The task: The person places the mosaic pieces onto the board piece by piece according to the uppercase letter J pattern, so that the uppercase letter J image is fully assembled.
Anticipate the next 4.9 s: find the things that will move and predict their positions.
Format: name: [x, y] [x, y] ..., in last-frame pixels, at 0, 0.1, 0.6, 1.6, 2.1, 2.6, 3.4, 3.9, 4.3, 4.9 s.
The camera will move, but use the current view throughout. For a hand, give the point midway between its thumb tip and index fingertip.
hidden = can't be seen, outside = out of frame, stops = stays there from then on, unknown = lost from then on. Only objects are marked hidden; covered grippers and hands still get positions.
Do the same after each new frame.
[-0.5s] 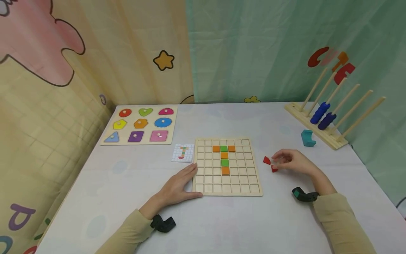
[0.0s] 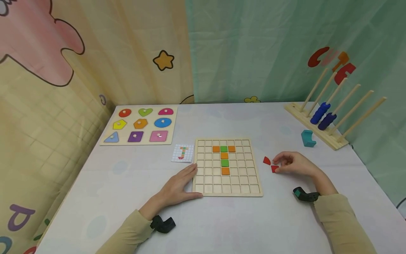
red quarter-circle mosaic piece: [275, 169] [275, 169] [275, 168] [265, 168] [240, 172] [225, 180] stops
right hand: [274, 167] [274, 168] [274, 169] [266, 170] [242, 174] [225, 179] [246, 157] [262, 150] [265, 155] [265, 159]

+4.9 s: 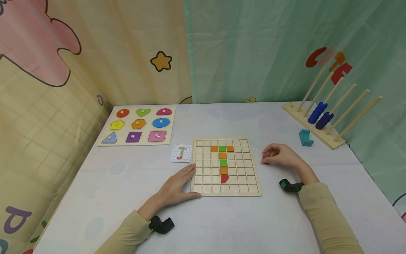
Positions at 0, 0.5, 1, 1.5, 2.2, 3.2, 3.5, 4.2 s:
red quarter-circle mosaic piece: [265, 157] [264, 158] [264, 156] [265, 156] [239, 161] [216, 179] stops
right hand: [263, 158] [262, 159] [261, 159] [264, 156] [236, 161] [212, 177] [214, 180] [217, 180]

